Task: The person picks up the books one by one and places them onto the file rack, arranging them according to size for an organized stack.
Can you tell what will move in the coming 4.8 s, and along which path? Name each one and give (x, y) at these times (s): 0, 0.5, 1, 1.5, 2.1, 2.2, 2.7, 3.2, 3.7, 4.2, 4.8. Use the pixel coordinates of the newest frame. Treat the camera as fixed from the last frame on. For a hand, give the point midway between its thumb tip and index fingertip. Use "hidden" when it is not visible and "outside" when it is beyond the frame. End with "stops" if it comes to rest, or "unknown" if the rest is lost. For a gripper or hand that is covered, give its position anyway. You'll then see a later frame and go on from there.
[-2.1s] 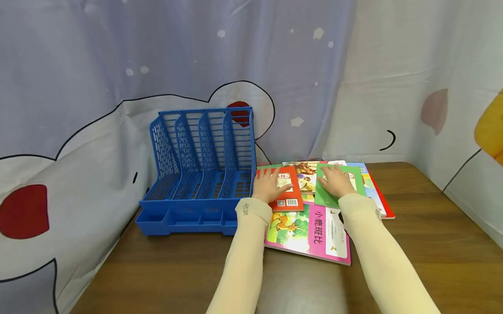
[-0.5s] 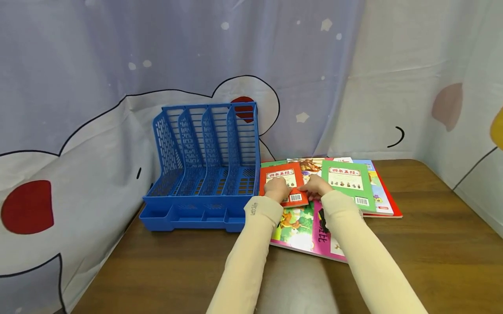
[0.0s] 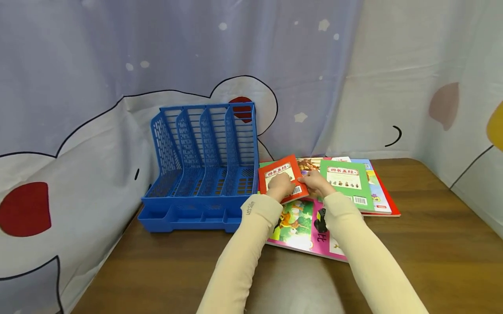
small red picture book: (282, 180) (283, 167) (279, 147) (282, 143) (281, 143) (281, 142) (282, 142) (278, 144) (284, 147) (285, 147) (281, 143)
left hand: (289, 184) (285, 162) (282, 143) (280, 138) (272, 145) (271, 143) (269, 142) (264, 147) (268, 146) (263, 126) (263, 122)
right hand: (293, 181) (293, 167) (283, 158) (274, 166) (269, 167) (272, 162) (308, 136) (296, 151) (300, 150) (301, 151) (300, 156)

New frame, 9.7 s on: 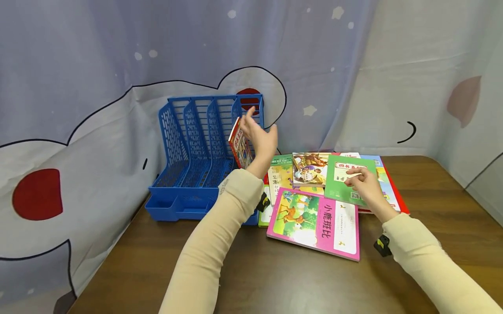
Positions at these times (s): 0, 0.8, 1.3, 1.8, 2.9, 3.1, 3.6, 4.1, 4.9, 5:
small green picture book: (351, 181) (353, 180) (353, 180) (351, 172) (333, 126) (320, 128) (302, 133) (299, 140) (287, 149) (287, 149)
left hand: (261, 118) (315, 177) (320, 187) (319, 185) (323, 146) (320, 144) (314, 143) (298, 158) (275, 158) (274, 158)
right hand: (344, 175) (376, 187) (370, 190) (365, 178) (343, 142) (332, 149) (310, 168) (294, 179) (315, 163) (320, 158)

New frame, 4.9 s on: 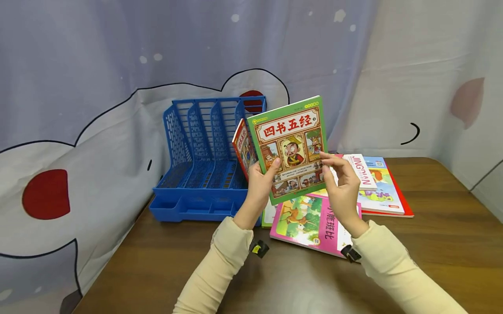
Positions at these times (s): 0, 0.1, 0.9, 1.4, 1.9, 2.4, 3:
small green picture book: (290, 150) (290, 151) (291, 155) (293, 157) (292, 158) (291, 156) (268, 120)
left hand: (278, 159) (277, 159) (276, 160) (277, 156) (272, 137) (271, 134) (249, 105)

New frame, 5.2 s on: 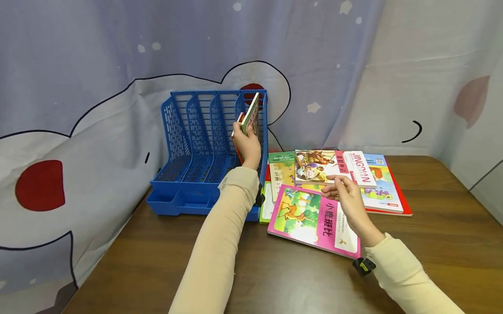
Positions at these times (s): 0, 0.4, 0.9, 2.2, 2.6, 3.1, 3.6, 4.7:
small green picture book: (251, 125) (254, 129) (253, 133) (249, 142) (249, 146) stops
left hand: (246, 125) (249, 135) (249, 138) (247, 132) (250, 134) (298, 167) (303, 203) (299, 203)
right hand: (325, 177) (323, 177) (323, 178) (317, 184) (320, 185) (329, 194) (336, 203) (336, 202)

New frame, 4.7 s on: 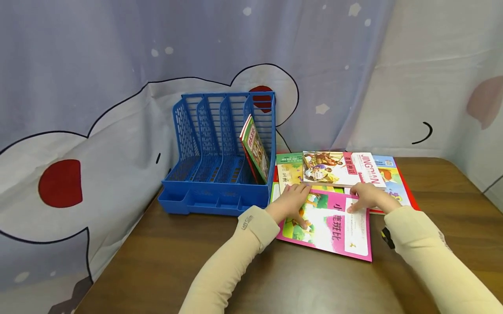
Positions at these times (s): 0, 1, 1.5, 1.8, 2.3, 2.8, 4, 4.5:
pink Bambi book: (324, 222) (329, 195) (329, 179) (333, 167) (324, 148) (308, 130) (310, 136) (303, 148)
left hand: (306, 203) (301, 189) (303, 182) (302, 175) (293, 164) (283, 152) (288, 154) (274, 126)
right hand: (344, 203) (338, 165) (336, 143) (338, 137) (347, 130) (345, 130) (331, 151) (327, 160)

